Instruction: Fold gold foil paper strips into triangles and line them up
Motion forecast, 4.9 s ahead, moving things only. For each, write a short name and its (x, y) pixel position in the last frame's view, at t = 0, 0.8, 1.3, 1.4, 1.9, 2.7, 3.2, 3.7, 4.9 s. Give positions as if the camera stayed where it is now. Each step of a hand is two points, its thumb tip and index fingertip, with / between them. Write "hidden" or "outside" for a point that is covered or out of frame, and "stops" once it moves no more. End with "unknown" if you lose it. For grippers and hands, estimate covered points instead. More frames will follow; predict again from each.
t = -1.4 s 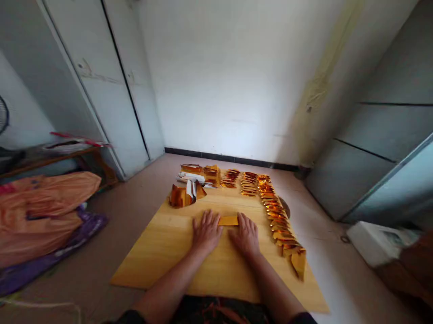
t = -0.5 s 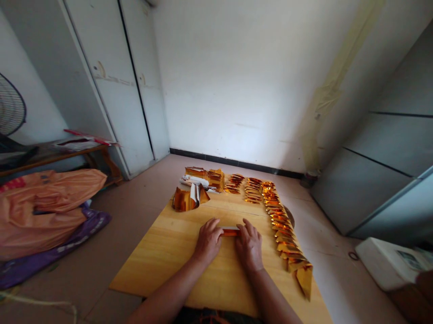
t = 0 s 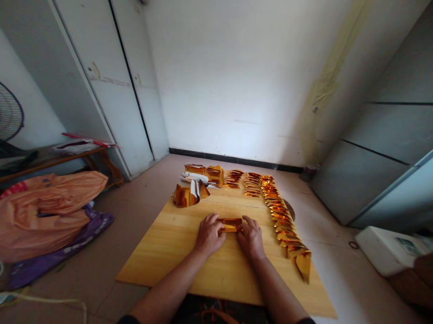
left hand: (221, 233)/(224, 229) (221, 230)/(225, 229) (222, 229)/(224, 230) (221, 227)/(224, 229) (221, 225)/(221, 226) (220, 222)/(218, 223) (222, 224)/(221, 224) (225, 226)/(220, 226) (214, 227)/(221, 222)
right hand: (242, 231)/(237, 229) (240, 232)/(235, 229) (239, 230)/(236, 229) (239, 229)/(236, 229) (241, 225)/(238, 228) (242, 225)/(242, 229) (239, 226)/(237, 225) (233, 226)/(237, 228) (243, 228)/(238, 225)

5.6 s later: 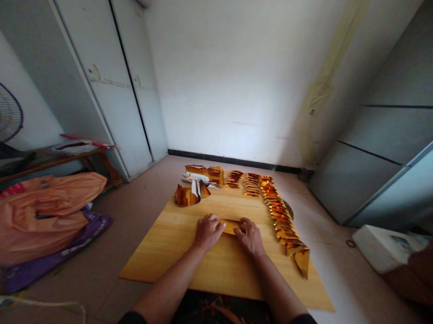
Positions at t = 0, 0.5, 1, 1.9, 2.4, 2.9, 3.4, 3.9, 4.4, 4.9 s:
left hand: (223, 225)/(221, 230) (219, 232)/(222, 218) (221, 235)/(223, 230) (214, 232)/(222, 230) (216, 241)/(224, 236) (220, 239)/(225, 234) (223, 224)/(224, 210) (223, 224)/(223, 209) (223, 224)/(224, 218) (218, 226)/(224, 223)
right hand: (237, 229)/(237, 234) (236, 235)/(241, 218) (234, 237)/(238, 233) (242, 232)/(238, 232) (247, 238)/(238, 236) (248, 238)/(238, 232) (240, 225)/(243, 215) (240, 226)/(239, 213) (240, 226)/(239, 223) (244, 231)/(240, 228)

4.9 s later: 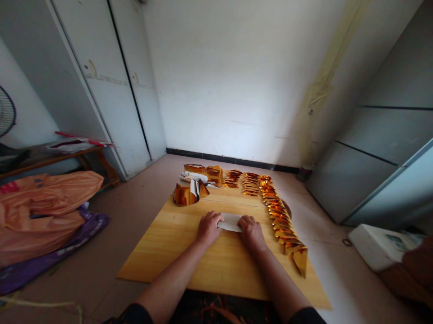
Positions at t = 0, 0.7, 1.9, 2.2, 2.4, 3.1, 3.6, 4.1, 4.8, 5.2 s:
gold foil paper sheet with white backing: (230, 222) (231, 227) (231, 229) stops
left hand: (217, 226)/(223, 222) (217, 230)/(225, 230) (223, 226)/(223, 226) (221, 227)/(224, 218) (221, 226)/(224, 212) (220, 227)/(223, 218) (221, 225)/(225, 227) (223, 233)/(225, 233) (223, 232)/(226, 231) (223, 231)/(229, 229)
right hand: (243, 230)/(238, 228) (244, 238)/(238, 233) (241, 229)/(241, 223) (244, 232)/(243, 221) (243, 231)/(241, 223) (236, 225)/(234, 227) (237, 229)/(232, 230) (243, 230)/(237, 233) (241, 226)/(237, 222) (241, 237)/(234, 237)

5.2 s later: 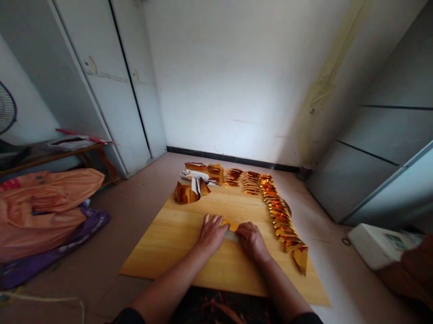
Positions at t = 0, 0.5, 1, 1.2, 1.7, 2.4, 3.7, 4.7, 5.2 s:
left hand: (224, 229)/(229, 227) (228, 238)/(230, 237) (230, 236)/(230, 238) (231, 238)/(231, 237) (229, 232)/(228, 237) (226, 234)/(229, 237) (223, 241)/(231, 237) (226, 241)/(232, 236) (226, 238)/(229, 238)
right hand: (242, 235)/(234, 235) (237, 235)/(233, 233) (238, 240)/(233, 233) (237, 235)/(233, 233) (239, 235)/(235, 235) (236, 230)/(234, 231) (235, 229)/(236, 231) (239, 229)/(235, 230) (239, 229)/(235, 229)

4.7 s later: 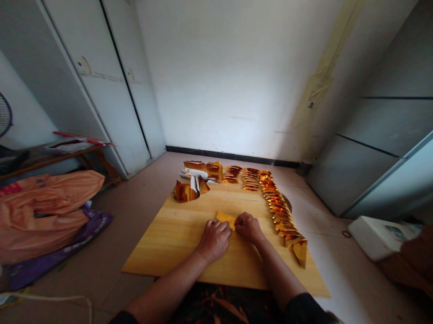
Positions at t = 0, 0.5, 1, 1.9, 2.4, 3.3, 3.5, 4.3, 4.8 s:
left hand: (226, 237)/(233, 232) (227, 234)/(230, 234) (223, 223)/(222, 226) (224, 232)/(225, 229) (224, 227)/(225, 228) (219, 231)/(224, 231) (218, 231)/(224, 232) (218, 233)/(225, 228) (221, 233)/(227, 229)
right hand: (240, 225)/(236, 226) (239, 225)/(235, 226) (232, 231)/(225, 230) (231, 231)/(228, 230) (231, 229)/(228, 229) (228, 224)/(226, 226) (229, 223)/(228, 225) stops

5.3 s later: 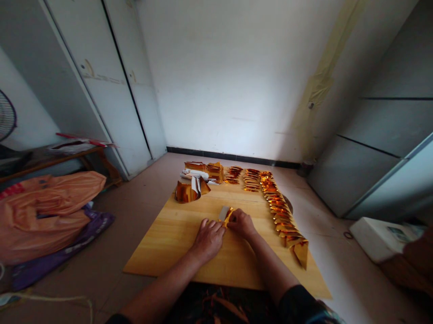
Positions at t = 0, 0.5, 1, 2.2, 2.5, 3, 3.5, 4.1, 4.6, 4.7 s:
left hand: (221, 233)/(227, 231) (222, 234)/(226, 233) (218, 221)/(217, 225) (222, 229)/(222, 223) (222, 226)/(223, 225) (221, 225)/(222, 226) (219, 231)/(223, 229) (219, 230)/(222, 227) (219, 232)/(225, 226) (219, 232)/(226, 227)
right hand: (230, 223)/(230, 223) (233, 223)/(230, 222) (231, 225)/(231, 227) (227, 231)/(228, 232) (228, 229)/(229, 231) (232, 227)/(230, 229) (233, 222)/(233, 225) (230, 220)/(231, 221) stops

